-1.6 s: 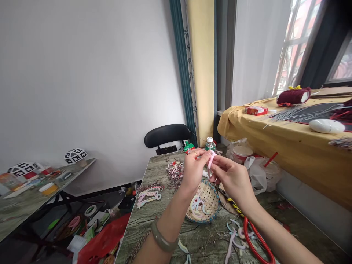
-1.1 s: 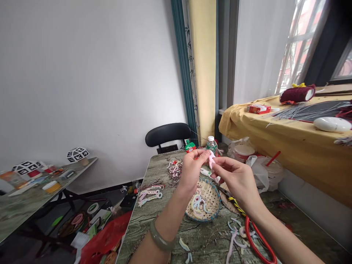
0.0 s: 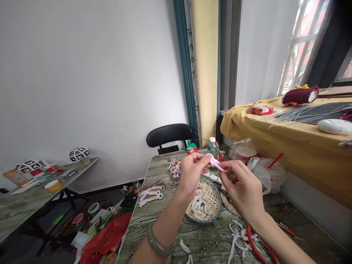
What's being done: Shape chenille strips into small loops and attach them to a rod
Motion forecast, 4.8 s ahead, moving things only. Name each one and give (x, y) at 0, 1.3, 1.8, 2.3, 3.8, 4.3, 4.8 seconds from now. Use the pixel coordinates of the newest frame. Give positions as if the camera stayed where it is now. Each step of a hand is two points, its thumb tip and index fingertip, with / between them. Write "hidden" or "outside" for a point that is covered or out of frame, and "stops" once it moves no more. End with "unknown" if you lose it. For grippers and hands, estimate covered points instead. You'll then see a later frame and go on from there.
pink chenille strip: (215, 163) (213, 168) (213, 180) (213, 179) (211, 188) (219, 186) (217, 182)
left hand: (212, 155)/(210, 160) (213, 156)/(212, 162) (210, 151)/(209, 157) (209, 150)/(209, 156) (211, 173)/(209, 177) (220, 175)/(217, 178) (219, 170)/(215, 173)
right hand: (221, 171)/(218, 169) (223, 180)/(219, 180) (211, 184)/(210, 194) (209, 197)/(211, 206) (266, 200)/(269, 207) (227, 165)/(225, 163) (217, 161)/(217, 160)

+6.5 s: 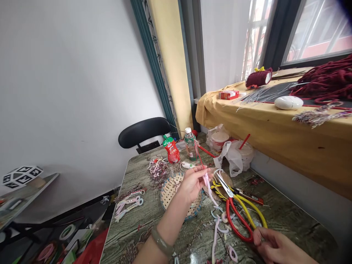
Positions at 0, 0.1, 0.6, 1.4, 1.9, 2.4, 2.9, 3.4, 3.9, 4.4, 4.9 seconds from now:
pink chenille strip: (208, 187) (210, 192) (229, 219) (225, 214) (226, 210) (229, 215) (233, 225) (235, 227) (239, 227) (227, 201) (230, 199)
dark red cord: hidden hidden (257, 248) (255, 255) (273, 251) (284, 242) (284, 243) (284, 243) (276, 251) (275, 248) (280, 240)
left hand: (208, 171)/(207, 168) (209, 176)/(208, 172) (226, 200)/(222, 192) (214, 191)/(218, 195) (207, 189)/(210, 191) (217, 196)/(221, 195) (232, 216)/(235, 213) (244, 225)/(241, 224) (249, 218)/(244, 215) (204, 186)/(209, 187) (202, 193)/(204, 188)
right hand: (250, 249)/(256, 252) (250, 237)/(247, 239) (237, 236)/(246, 227) (239, 236)/(238, 230) (243, 223)/(247, 222) (244, 218)/(247, 221) (241, 218)/(249, 219) (243, 215)/(246, 215) (237, 209)/(240, 214) (253, 206)/(255, 215) (257, 193)/(259, 196)

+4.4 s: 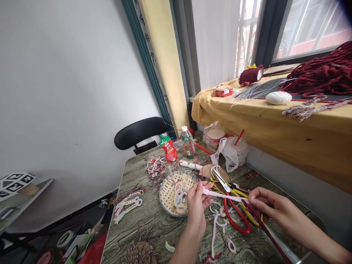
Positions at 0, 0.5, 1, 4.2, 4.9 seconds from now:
pink chenille strip: (224, 196) (227, 193) (248, 209) (258, 233) (254, 228)
dark red cord: (271, 237) (274, 229) (270, 244) outside outside
left hand: (202, 182)/(206, 183) (200, 189)/(202, 184) (258, 216)/(245, 197) (258, 234)/(256, 234) (246, 222)/(251, 225)
right hand: (249, 198)/(251, 207) (252, 185)/(254, 189) (250, 203)/(252, 210) (263, 243)/(271, 254) unknown

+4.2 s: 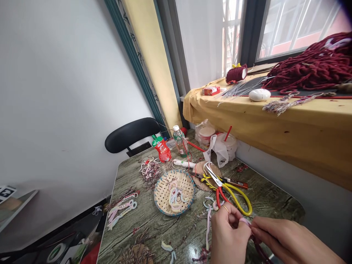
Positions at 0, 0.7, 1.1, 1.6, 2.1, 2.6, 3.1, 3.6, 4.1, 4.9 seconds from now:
pink chenille strip: (245, 221) (242, 217) (244, 216) (257, 228) (250, 216) (253, 220) (248, 216) (246, 212) (247, 211) (250, 213)
left hand: (245, 223)/(243, 223) (235, 213)/(240, 215) (245, 207)/(243, 214) (265, 228)/(256, 226) (253, 220)/(249, 219) (257, 220)/(253, 223) (250, 214)/(251, 218) (246, 214)/(254, 218) (245, 212)/(247, 217) (252, 213)/(256, 220)

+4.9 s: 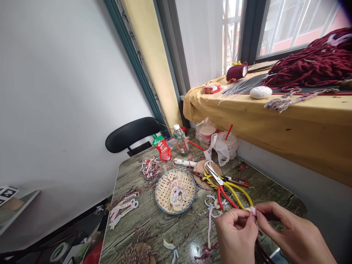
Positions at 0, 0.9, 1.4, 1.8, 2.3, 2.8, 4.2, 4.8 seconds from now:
pink chenille strip: (252, 211) (248, 211) (249, 212) (250, 214) (255, 218) (253, 215) (237, 207) (234, 211)
dark red cord: (262, 251) (265, 252) (261, 247) (270, 261) (268, 256) (267, 254) (252, 245) (252, 245)
left hand: (254, 211)/(257, 218) (248, 212)/(253, 214) (242, 216)/(254, 215) (241, 219)/(255, 216) (257, 220)/(255, 216) (260, 227)/(251, 219) (246, 209)/(249, 212) (234, 204)/(237, 205)
right hand: (254, 215)/(253, 217) (264, 220)/(258, 209) (258, 223)/(255, 217) unknown

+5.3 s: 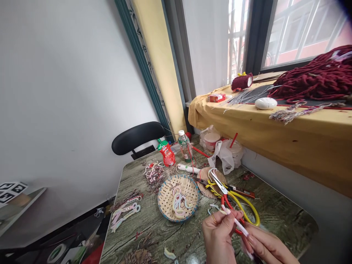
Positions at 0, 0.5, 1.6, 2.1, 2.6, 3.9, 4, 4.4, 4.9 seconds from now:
pink chenille strip: (238, 223) (248, 224) (253, 220) (226, 196) (218, 180) (215, 184) (215, 184) (216, 182) (216, 191)
dark red cord: (256, 257) (263, 261) (265, 261) (264, 252) (260, 233) (248, 224) (247, 224) (248, 222) (236, 220)
left hand: (235, 212)/(235, 215) (226, 208)/(250, 222) (243, 222)/(244, 224) (215, 185)/(214, 184) (206, 164)/(205, 164) (205, 163)/(204, 163) (203, 162)/(203, 163) (203, 162)/(203, 164) (207, 173)/(206, 178)

